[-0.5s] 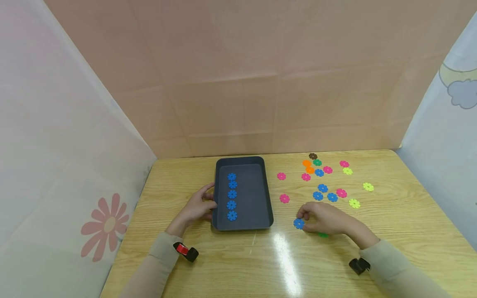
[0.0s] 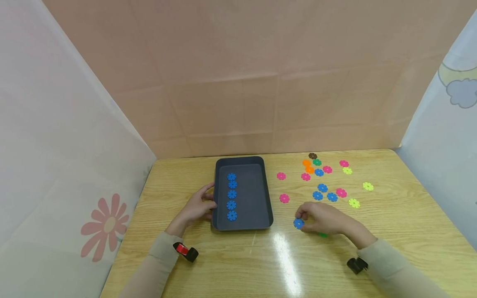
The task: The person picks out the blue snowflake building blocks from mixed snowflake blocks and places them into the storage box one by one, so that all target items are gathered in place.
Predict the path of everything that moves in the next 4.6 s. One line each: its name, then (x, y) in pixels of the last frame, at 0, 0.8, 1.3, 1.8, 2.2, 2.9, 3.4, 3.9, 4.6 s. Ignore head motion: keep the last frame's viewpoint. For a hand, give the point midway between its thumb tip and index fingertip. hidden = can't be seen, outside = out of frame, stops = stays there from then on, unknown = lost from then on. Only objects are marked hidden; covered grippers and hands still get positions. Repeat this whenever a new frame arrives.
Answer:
blue snowflake block: (298, 223) (284, 214) (262, 207) (248, 214) stops
right hand: (303, 226) (291, 214) (268, 207) (255, 213) (252, 215) (259, 205) (286, 198) (324, 196) (340, 201)

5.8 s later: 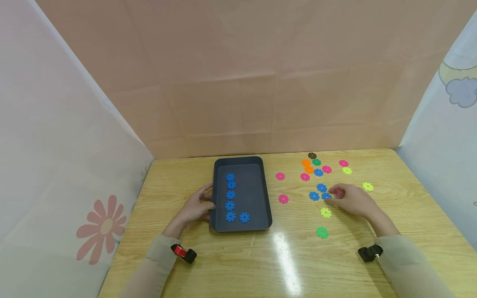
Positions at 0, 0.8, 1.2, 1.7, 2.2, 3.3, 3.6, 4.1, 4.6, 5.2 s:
blue snowflake block: (326, 196) (326, 196) (323, 196) (306, 194) (279, 194) (244, 204) stops
right hand: (333, 198) (332, 198) (329, 195) (315, 194) (287, 194) (249, 204) (250, 202) (263, 193) (289, 187) (312, 190)

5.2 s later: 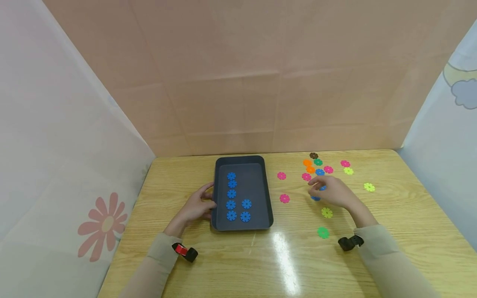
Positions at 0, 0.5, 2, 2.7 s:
blue snowflake block: (315, 197) (315, 196) (314, 195) (306, 194)
right hand: (314, 191) (321, 197) (320, 199) (314, 193)

